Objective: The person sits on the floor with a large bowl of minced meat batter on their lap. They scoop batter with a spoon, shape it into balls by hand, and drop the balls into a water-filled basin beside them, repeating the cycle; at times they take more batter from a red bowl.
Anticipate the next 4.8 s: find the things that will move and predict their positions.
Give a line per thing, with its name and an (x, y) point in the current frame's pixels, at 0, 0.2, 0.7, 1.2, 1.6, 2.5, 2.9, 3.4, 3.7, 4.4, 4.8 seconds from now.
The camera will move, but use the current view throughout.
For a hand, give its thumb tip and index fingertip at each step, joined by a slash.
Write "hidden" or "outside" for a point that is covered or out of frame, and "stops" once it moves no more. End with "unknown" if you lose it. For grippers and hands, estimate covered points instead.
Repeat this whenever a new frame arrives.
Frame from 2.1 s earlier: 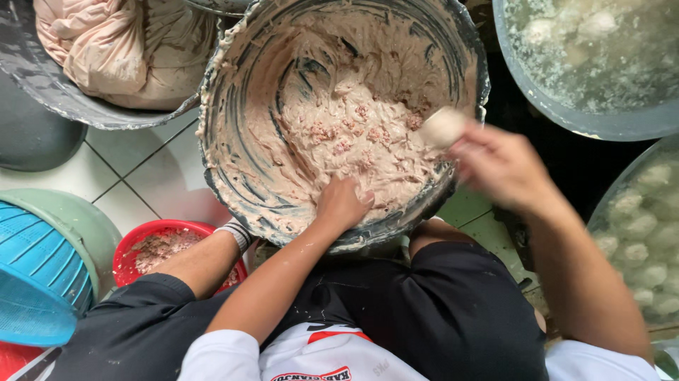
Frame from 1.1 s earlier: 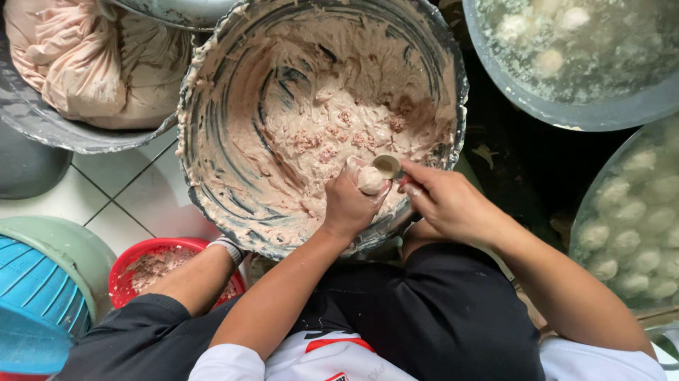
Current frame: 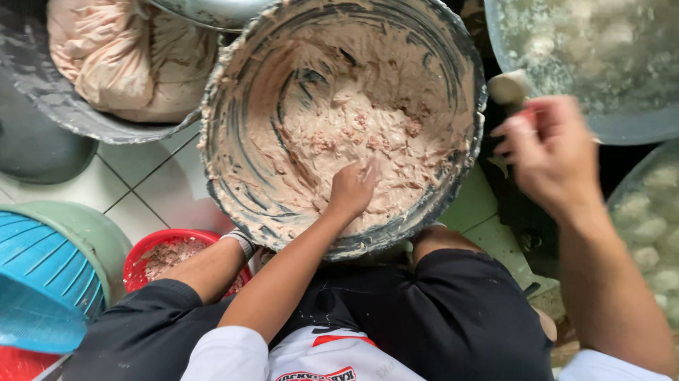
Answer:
metal spoon with red handle: (513, 101) (417, 166) (412, 179) (599, 55) (469, 132) (608, 66) (557, 85) (431, 155) (408, 175) (609, 59) (465, 93)
meatball 3: hidden (372, 172) (398, 171) (586, 38) hidden hidden hidden hidden hidden hidden hidden
meatball 4: hidden hidden hidden hidden hidden hidden hidden (376, 160) (390, 168) hidden hidden
left hand: (384, 167)/(379, 166) (391, 176)/(375, 168) (386, 195)/(360, 171) (395, 172)/(383, 152) (404, 163)/(389, 163) (372, 179)/(353, 177) (382, 163)/(366, 171) (399, 163)/(390, 157) (405, 176)/(391, 163) (369, 190)/(346, 155) (120, 202)/(67, 197)
right hand: (514, 123)/(520, 115) (430, 178)/(425, 163) (420, 182)/(403, 166) (588, 83)/(614, 46) (481, 147)/(479, 144) (597, 83)/(619, 55) (554, 110)/(566, 103) (438, 168)/(440, 156) (415, 186)/(407, 159) (588, 84)/(604, 53) (464, 127)/(464, 112)

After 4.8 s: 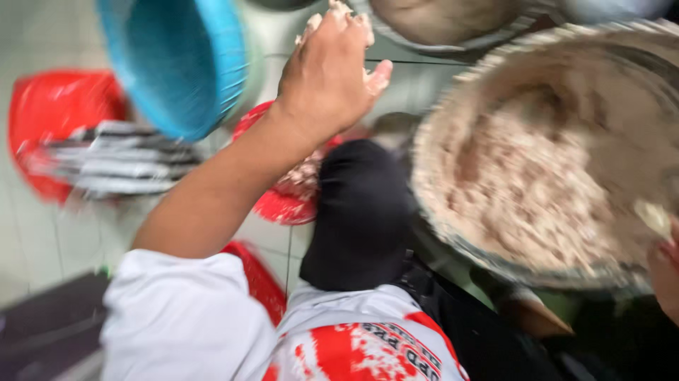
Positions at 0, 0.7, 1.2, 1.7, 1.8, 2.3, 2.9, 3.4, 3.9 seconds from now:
metal spoon with red handle: (662, 228) (637, 232) (633, 228) (634, 226) (630, 226) (614, 219) (603, 221) (600, 216) (614, 214)
handful of minced meat: hidden (316, 188) (320, 190) (292, 186) (254, 164) (507, 201) hidden hidden hidden
left hand: (382, 75)/(361, 38) (335, 181)/(328, 177) (338, 187)/(335, 189) (303, 177)/(310, 178) (278, 156)/(281, 149) (505, 214)/(493, 209) (492, 210)/(489, 210) (497, 209)/(497, 198) (298, 152)/(293, 145)
right hand: (629, 251)/(640, 240) (613, 235)/(624, 224) (614, 233)/(629, 222) (631, 246)/(650, 242) (623, 243)/(639, 225) (605, 238)/(621, 212) (591, 239)/(610, 214) (593, 233)/(608, 212) (608, 226)/(625, 232)

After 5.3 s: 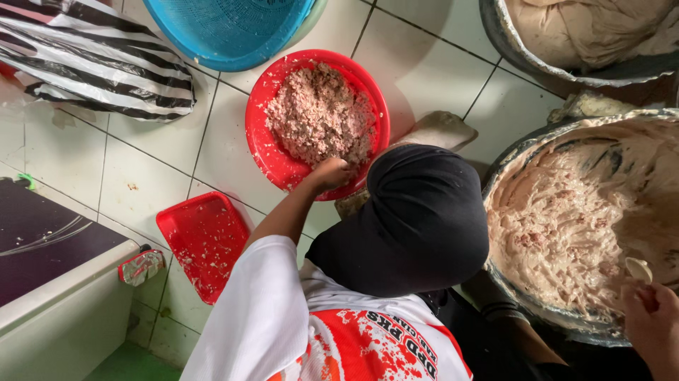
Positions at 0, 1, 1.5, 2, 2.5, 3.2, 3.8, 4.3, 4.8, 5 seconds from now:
metal spoon with red handle: (641, 279) outside outside (647, 288) (651, 304) (656, 312) (602, 281) (632, 315) (640, 326) (632, 329)
handful of minced meat: (346, 167) outside (655, 319) (624, 287) (624, 302) (630, 306) hidden hidden hidden hidden
left hand: (366, 170)/(360, 174) outside (490, 252)/(479, 225) (501, 270)/(501, 245) (505, 241)/(482, 233) (508, 255)/(490, 248) (508, 266)/(509, 247) (536, 248)/(520, 256) (588, 252)/(577, 256) (548, 245)/(532, 238)
right hand: (626, 279)/(625, 289) outside (650, 314)/(652, 309) (613, 292)/(620, 289) (614, 303)/(616, 299) (629, 309)/(625, 295) (586, 289)/(576, 282) (621, 323)/(622, 317) (631, 334)/(632, 332) (622, 337)/(621, 334)

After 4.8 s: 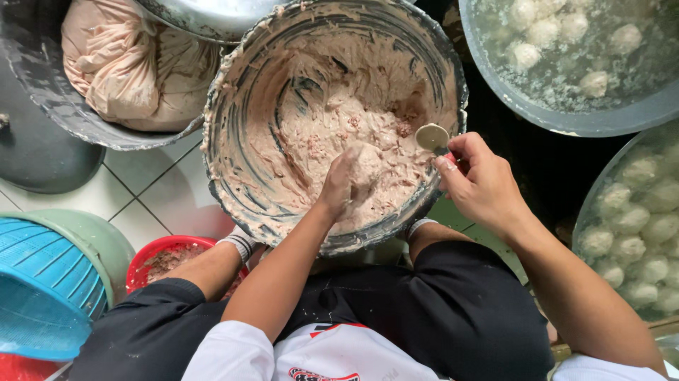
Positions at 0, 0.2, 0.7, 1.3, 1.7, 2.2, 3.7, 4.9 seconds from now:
metal spoon with red handle: (438, 146) (445, 151) (441, 163) (444, 157) (434, 154) (419, 167) (551, 71) (464, 124)
meatball 5: hidden hidden (371, 186) (378, 162) (382, 161) (398, 155) hidden hidden
left hand: (361, 150)/(377, 148) (369, 159)/(371, 161) (385, 193)/(376, 185) (392, 167)/(392, 152) (374, 141)/(385, 141) (404, 158)/(395, 141) (370, 166)/(350, 161) (401, 155)/(392, 144)
right hand: (439, 161)/(446, 153) (445, 166)/(451, 159) (445, 177)/(449, 168) (448, 172)/(452, 163) (438, 166)/(437, 154) (416, 170)/(406, 148) (555, 86)/(567, 59) (476, 134)/(467, 134)

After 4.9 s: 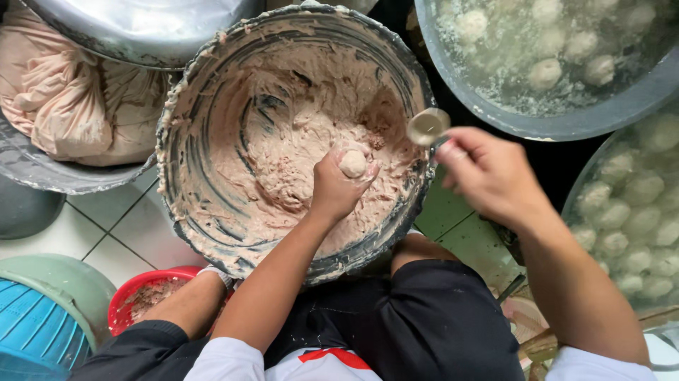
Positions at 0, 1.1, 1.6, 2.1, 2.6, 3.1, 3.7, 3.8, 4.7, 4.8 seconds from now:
metal spoon with red handle: (435, 135) (514, 56) (423, 140) (379, 192) (521, 70) (535, 86) (521, 88) (528, 81) (430, 146) (489, 93)
meatball 7: hidden hidden (339, 173) (365, 182) (510, 56) hidden hidden hidden hidden hidden
meatball 8: hidden hidden hidden hidden hidden hidden hidden hidden (415, 132) (480, 74)
left hand: (375, 169)/(365, 157) (322, 178)/(305, 171) (358, 171)/(347, 171) (368, 187)/(357, 173) (382, 174)/(371, 164) (375, 166)/(372, 155) (369, 183)/(357, 175) (371, 169)/(359, 174) (376, 177)/(357, 162) (374, 176)/(358, 167)
right hand: (448, 146)/(439, 145) (517, 73)/(525, 39) (439, 152)/(436, 147) (383, 196)/(373, 200) (519, 89)/(541, 45) (531, 105)/(545, 84) (519, 104)/(536, 90) (526, 100)/(539, 88) (437, 156)/(425, 139) (485, 118)/(482, 88)

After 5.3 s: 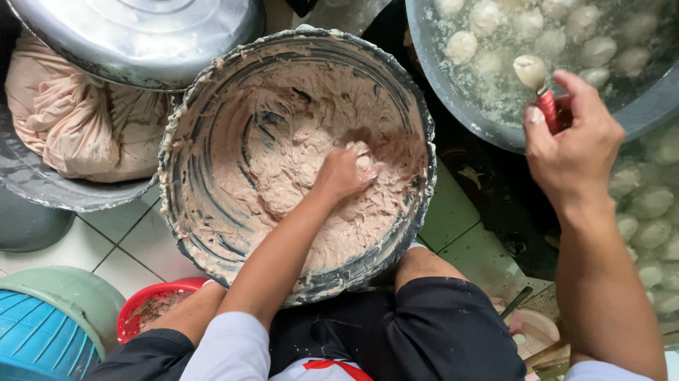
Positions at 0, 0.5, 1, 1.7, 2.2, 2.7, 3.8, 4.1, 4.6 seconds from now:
metal spoon with red handle: (540, 88) (398, 180) (450, 142) (449, 148) (394, 190) (508, 78) (398, 160) (391, 179) (553, 74)
meatball 9: (363, 161) (375, 179) (439, 125) hidden hidden hidden hidden hidden hidden
meatball 10: hidden hidden hidden (366, 170) (380, 177) (496, 65) hidden hidden hidden
meatball 11: hidden hidden hidden hidden hidden hidden (364, 158) (375, 165) (521, 62)
left hand: (380, 161)/(366, 159) (392, 182)/(377, 174) (377, 182)/(362, 175) (387, 169)/(376, 170) (380, 181)/(370, 169) (364, 139)/(348, 135) (384, 164)/(367, 150) (386, 170)/(375, 159) (338, 87)/(332, 102)
right hand: (536, 109)/(556, 83) (409, 198)/(400, 170) (458, 161)/(447, 137) (464, 167)/(462, 154) (400, 197)/(383, 167) (509, 100)/(521, 55) (409, 178)/(399, 144) (395, 183)/(379, 188) (529, 88)/(557, 48)

